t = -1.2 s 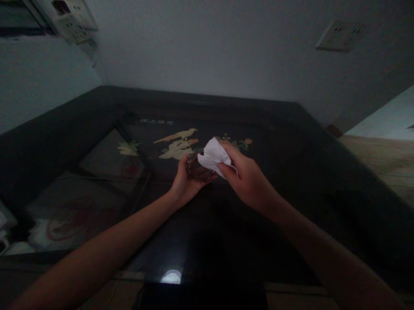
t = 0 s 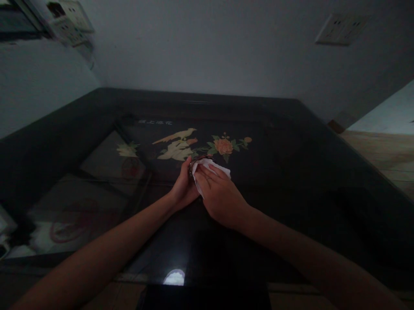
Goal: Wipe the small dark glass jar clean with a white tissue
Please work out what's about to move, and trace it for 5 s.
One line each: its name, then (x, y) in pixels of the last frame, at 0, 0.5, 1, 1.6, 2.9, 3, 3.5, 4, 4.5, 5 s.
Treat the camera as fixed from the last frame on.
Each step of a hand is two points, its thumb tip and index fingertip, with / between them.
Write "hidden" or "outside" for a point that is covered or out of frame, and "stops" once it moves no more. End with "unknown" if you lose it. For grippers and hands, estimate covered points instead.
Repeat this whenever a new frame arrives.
white tissue: (210, 171) (209, 172) (206, 172) (219, 170) (204, 177) (204, 179) (210, 179) (210, 173) (207, 177) (209, 172)
right hand: (199, 188)/(192, 173) (196, 188)/(191, 174) (197, 187)/(194, 178) (203, 182)/(204, 172) (194, 192)/(192, 178) (192, 193)/(193, 181) (203, 185)/(202, 187) (199, 183)/(192, 171) (201, 188)/(197, 184) (200, 183)/(193, 170)

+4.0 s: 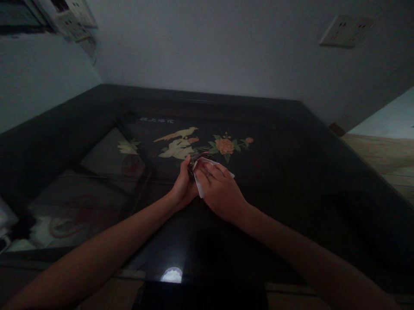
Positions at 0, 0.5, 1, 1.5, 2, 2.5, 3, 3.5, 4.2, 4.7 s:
right hand: (200, 182)/(193, 170) (202, 188)/(198, 184) (201, 182)/(195, 170) (203, 181)/(201, 171) (202, 180)/(197, 167) (200, 183)/(195, 172) (202, 186)/(196, 182) (205, 186)/(203, 174) (203, 181)/(196, 166) (204, 182)/(200, 173)

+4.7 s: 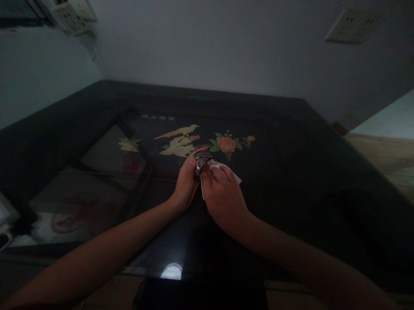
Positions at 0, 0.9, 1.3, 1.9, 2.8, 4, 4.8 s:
white tissue: (219, 173) (213, 172) (211, 171) (205, 181) (211, 172) (211, 169) (210, 173)
left hand: (195, 156)/(205, 150) (191, 154)/(206, 149) (192, 154)/(205, 149) (186, 153)/(201, 146) (191, 154)/(204, 148) (190, 155)/(207, 156) (195, 156)/(213, 157)
right hand: (206, 181)/(201, 171) (199, 186)/(198, 168) (193, 193)/(197, 167) (193, 194)/(187, 177) (194, 194)/(194, 170) (197, 184)/(191, 168) (203, 187)/(199, 181)

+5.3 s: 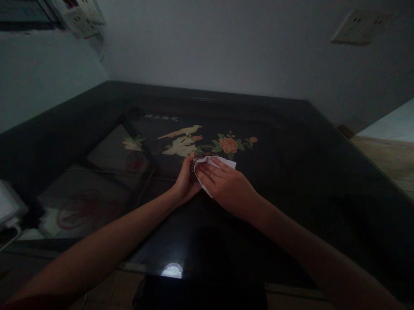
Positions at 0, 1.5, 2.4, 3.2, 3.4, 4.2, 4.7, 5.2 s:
small dark glass jar: (199, 166) (200, 162) (207, 164) (205, 161) (205, 162) (212, 169) (217, 173) (210, 170)
white tissue: (214, 169) (215, 168) (219, 164) (218, 166) (223, 166) (252, 169) (240, 165) (228, 165)
left hand: (195, 155)/(213, 157) (193, 154)/(209, 151) (198, 153)/(212, 150) (195, 151)/(205, 146) (197, 152)/(205, 146) (200, 155)/(214, 153) (202, 160)/(218, 158) (197, 157)/(211, 152)
right hand: (204, 183)/(196, 171) (200, 189)/(194, 168) (213, 180)/(202, 174) (199, 186)/(197, 162) (206, 179)/(205, 161) (258, 164)/(246, 164) (240, 184)/(229, 159) (226, 187)/(221, 162)

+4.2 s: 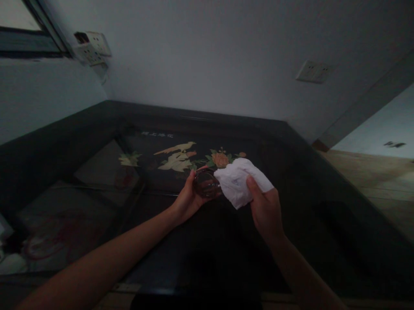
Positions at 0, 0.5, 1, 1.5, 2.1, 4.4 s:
small dark glass jar: (207, 183) (211, 186) (205, 184) (207, 187) (204, 195) (198, 177)
white tissue: (241, 182) (231, 179) (221, 179) (221, 179) (215, 182) (205, 192)
left hand: (196, 170)/(208, 168) (198, 175)/(212, 172) (193, 172)/(205, 167) (196, 176)/(212, 173) (202, 178)/(215, 177) (196, 176)/(212, 178)
right hand: (245, 177)/(236, 177) (231, 195)/(222, 174) (219, 199)/(215, 176) (218, 199)/(214, 175) (213, 201)/(204, 181) (206, 214)/(191, 199)

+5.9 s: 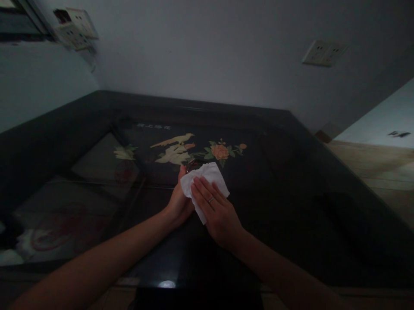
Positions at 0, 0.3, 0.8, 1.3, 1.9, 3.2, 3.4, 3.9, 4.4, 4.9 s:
small dark glass jar: (195, 168) (197, 172) (202, 180) (194, 174) (194, 174) (197, 177) (201, 178) (203, 184) (200, 190) (194, 167)
white tissue: (205, 184) (211, 179) (219, 174) (218, 177) (212, 185) (217, 175) (218, 177) (219, 171) (211, 174) (205, 182)
left hand: (188, 168)/(206, 170) (200, 177)/(206, 170) (189, 169)/(203, 165) (182, 166)/(197, 161) (183, 163)/(195, 157) (185, 164)/(195, 160) (188, 166)/(195, 160) (196, 170)/(205, 166) (202, 175)/(206, 169) (189, 165)/(202, 163)
right hand: (203, 206)/(190, 186) (205, 200)/(194, 179) (214, 193)/(208, 170) (215, 201)/(205, 179) (208, 206)/(195, 184) (217, 196)/(209, 173) (215, 195)/(210, 172) (212, 194)/(211, 169) (208, 199)/(197, 177) (210, 208)/(193, 190)

